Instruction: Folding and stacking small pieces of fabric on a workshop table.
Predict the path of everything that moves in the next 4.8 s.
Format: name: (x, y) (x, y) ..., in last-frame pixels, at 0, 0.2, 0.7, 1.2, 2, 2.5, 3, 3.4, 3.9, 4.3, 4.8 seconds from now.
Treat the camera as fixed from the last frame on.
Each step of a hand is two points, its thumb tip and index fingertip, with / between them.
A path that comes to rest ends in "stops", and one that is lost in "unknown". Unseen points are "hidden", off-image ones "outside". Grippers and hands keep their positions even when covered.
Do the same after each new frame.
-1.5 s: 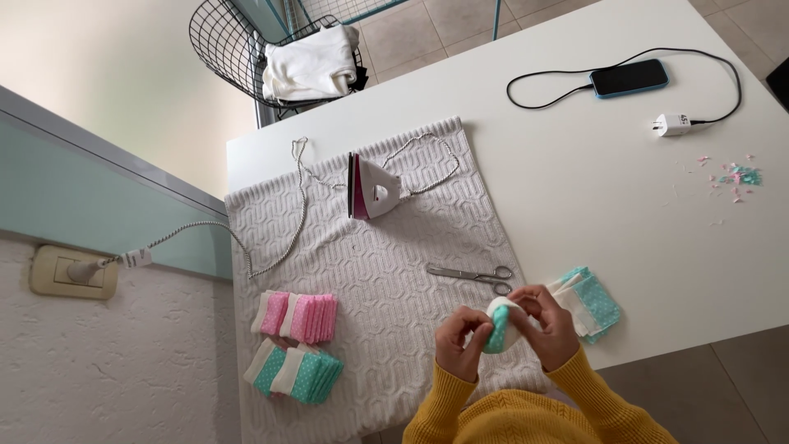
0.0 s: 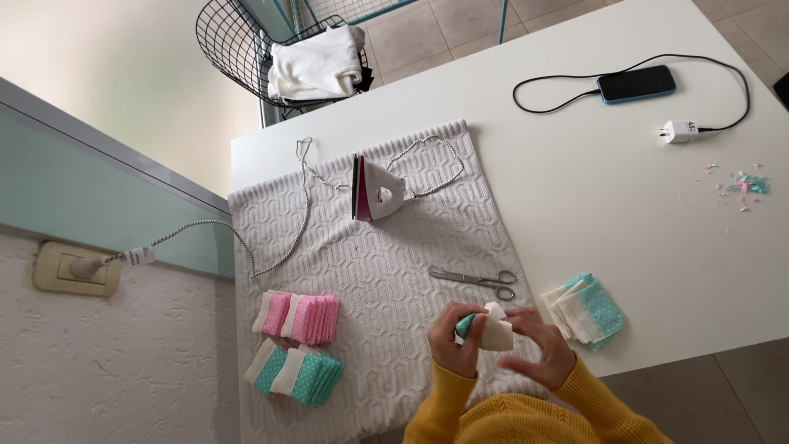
teal polka-dot pouch with cream band: (486, 328) (490, 329) (492, 331) (475, 333) (419, 340) (343, 376) (301, 367) (312, 364) (305, 372) stops
teal polka-dot pouch with cream band: (588, 312) (588, 312) (588, 312) (588, 312) (588, 312) (588, 312) (588, 312) (588, 312) (587, 308) (580, 306) (583, 292)
left hand: (484, 315)/(481, 310) (480, 316)/(483, 314) (506, 332)/(495, 308) (474, 317)/(464, 311) (388, 327)/(401, 331) (330, 371)/(330, 381) (298, 358)/(275, 352) (319, 353)/(290, 341) (537, 316)/(539, 311) (565, 316)/(563, 316) (563, 293)/(567, 292)
right hand: (498, 363)/(497, 329) (503, 333)/(504, 318) (504, 326)/(508, 313) (482, 304)/(485, 307) (421, 312)/(429, 314) (344, 350)/(341, 340) (443, 336)/(441, 333) (545, 328)/(551, 322) (581, 330)/(589, 324) (588, 317)/(595, 316) (586, 311)/(606, 307)

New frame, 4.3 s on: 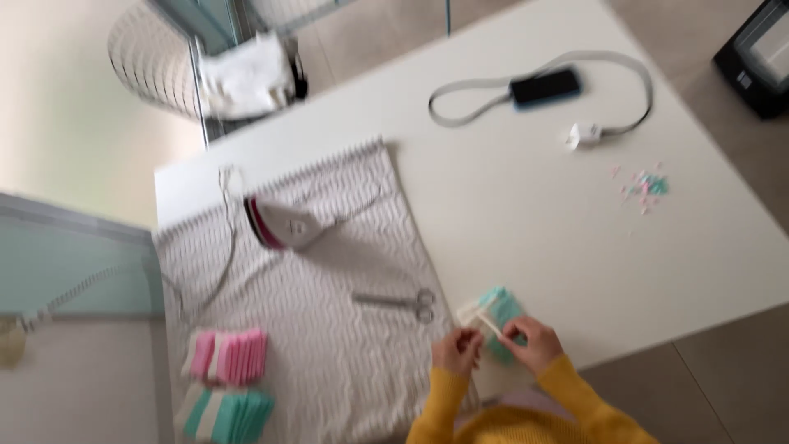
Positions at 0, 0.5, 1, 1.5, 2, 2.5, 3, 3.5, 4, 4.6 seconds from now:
teal polka-dot pouch with cream band: (496, 323) (489, 314) (469, 324) (463, 341) (462, 346) (462, 339) (473, 339) (472, 344) (465, 348) (452, 343)
left hand: (478, 336)/(478, 336) (474, 314)/(480, 312) (450, 337)/(448, 332) (451, 345)/(439, 361) (450, 340)/(452, 331) (430, 338)/(444, 349) (436, 335)/(448, 348) (439, 348)/(453, 353) (434, 337)/(443, 328) (426, 336)/(429, 336)
right hand: (500, 335)/(508, 334) (482, 339)/(499, 335) (481, 333)/(491, 333) (457, 358)/(468, 352) (469, 352)/(474, 344) (474, 339)/(466, 329) (495, 325)/(483, 341) (483, 325)/(472, 339) (484, 333)/(475, 351) (461, 354)/(449, 339)

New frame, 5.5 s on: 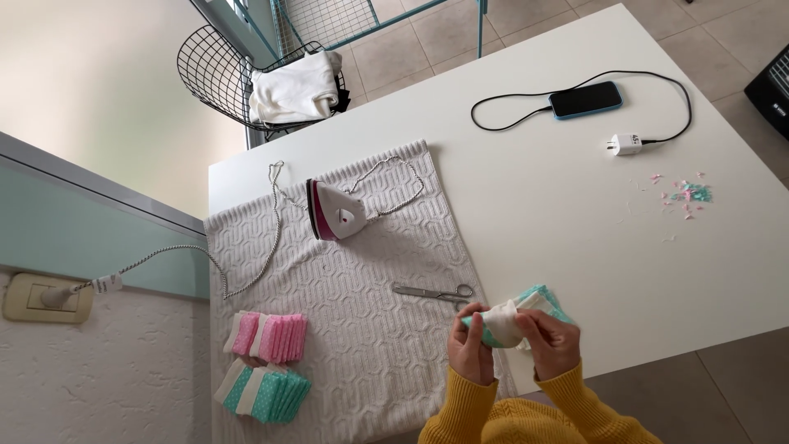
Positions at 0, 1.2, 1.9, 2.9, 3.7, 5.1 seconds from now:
teal polka-dot pouch with cream band: (496, 327) (478, 341) (341, 367) (280, 385) (266, 394) (266, 394)
teal polka-dot pouch with cream band: (538, 310) (538, 310) (538, 310) (538, 310) (542, 322) (449, 347)
left hand: (472, 316)/(478, 308) (446, 327)/(465, 324) (324, 389)/(333, 382) (301, 386)/(269, 367) (478, 358)/(486, 343) (407, 359)/(414, 345)
right hand: (521, 318)/(517, 315) (506, 362)/(506, 357) (320, 356)/(316, 329) (443, 341)/(442, 333) (561, 347)/(555, 333) (448, 321)/(447, 312)

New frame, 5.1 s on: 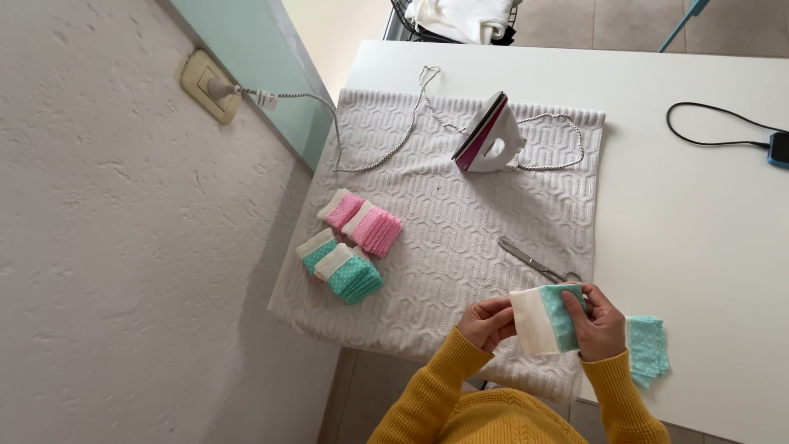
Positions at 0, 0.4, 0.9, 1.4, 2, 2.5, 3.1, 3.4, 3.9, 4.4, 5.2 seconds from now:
teal polka-dot pouch with cream band: (547, 319) (546, 312) (505, 289) (460, 301) (458, 281) (436, 289) (471, 292) (467, 302) (487, 310) (487, 323) (454, 298)
left hand: (508, 308)/(519, 300) (510, 313)/(519, 304) (507, 305)/(511, 298) (468, 305)/(448, 267) (444, 272)/(437, 277) (437, 271)/(425, 261) (464, 304)/(452, 304) (456, 288)/(453, 279) (467, 298)/(477, 288) (475, 319)/(498, 310) (438, 275)/(444, 279)
right hand: (565, 296)/(563, 288) (564, 289)/(563, 280) (507, 319)/(527, 305) (476, 306)/(476, 296) (458, 313)/(458, 295) (440, 312)/(444, 301) (468, 288)/(477, 271) (486, 311)/(474, 302) (507, 294)/(489, 297) (506, 302)/(494, 304) (491, 322)/(478, 311)

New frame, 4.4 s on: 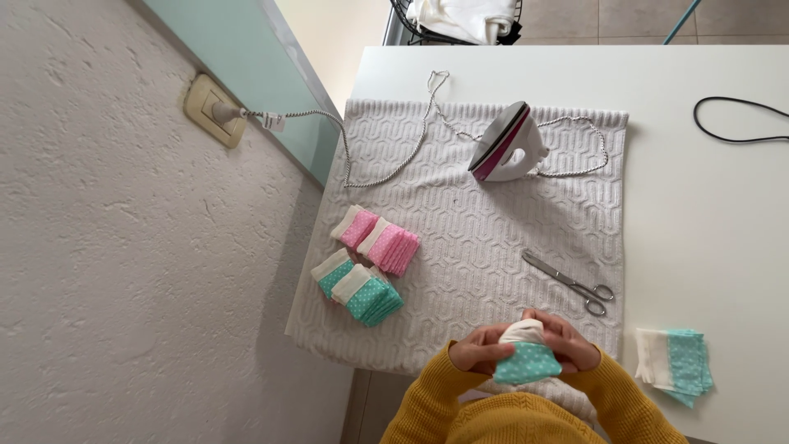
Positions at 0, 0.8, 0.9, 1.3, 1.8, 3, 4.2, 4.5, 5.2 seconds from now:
teal polka-dot pouch with cream band: (360, 291) (360, 291) (360, 291) (360, 291) (360, 291) (360, 291) (360, 291) (358, 290) (383, 289)
teal polka-dot pouch with cream band: (525, 353) (484, 326) (496, 326) (505, 324) (499, 320) (473, 314) (471, 308) stops
left hand: (513, 351)/(535, 338) (467, 301)/(473, 304) (487, 306)/(488, 308) (493, 310)/(495, 307) (489, 311)/(496, 301) (449, 303)/(444, 310) (395, 311)/(380, 290) (379, 302)/(362, 280) (393, 309)/(395, 295)
right hand: (542, 327)/(528, 328) (526, 348)/(510, 335) (523, 345)/(516, 331) (540, 316)/(534, 317) (533, 320)/(548, 283) (484, 289)/(492, 288) (483, 300)/(495, 263) (439, 317)/(444, 277) (440, 345)/(421, 353)

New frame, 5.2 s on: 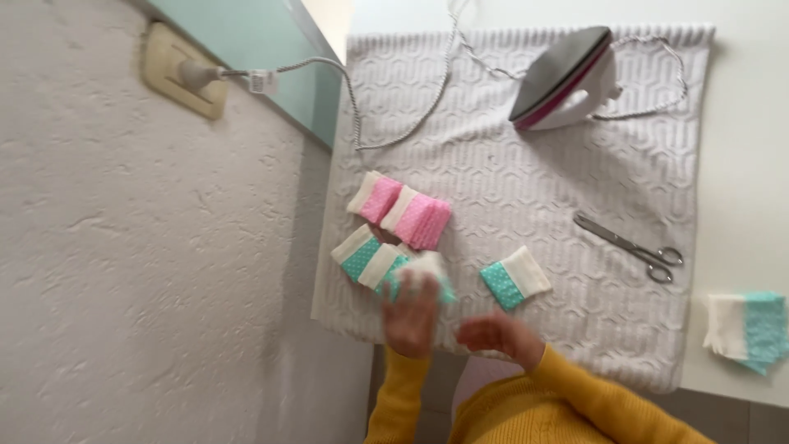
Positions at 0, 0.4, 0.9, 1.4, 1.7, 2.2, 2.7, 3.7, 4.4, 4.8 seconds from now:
teal polka-dot pouch with cream band: (385, 269) (385, 269) (385, 269) (385, 269) (385, 269) (393, 277) (504, 293) (515, 275) (506, 279) (506, 279)
teal polka-dot pouch with cream band: (420, 276) (514, 297) (514, 281) (513, 271) (509, 279) (512, 280) hidden hidden hidden hidden
left hand: (434, 298)/(436, 283) (483, 302)/(477, 281) (486, 287)/(487, 279) (522, 281)/(515, 250) (490, 286)/(481, 261) (389, 290)/(387, 282) (483, 305)/(470, 276) (519, 295)/(515, 260) (479, 290)/(481, 264) (404, 286)/(404, 271)
right hand: (486, 326)/(463, 334) (534, 290)/(523, 278) (517, 273)/(522, 246) (544, 277)/(551, 251) (523, 283)/(527, 260) (440, 279)/(432, 277) (523, 288)/(525, 272) (527, 278)/(536, 258) (521, 287)/(539, 242) (509, 291)/(507, 258)

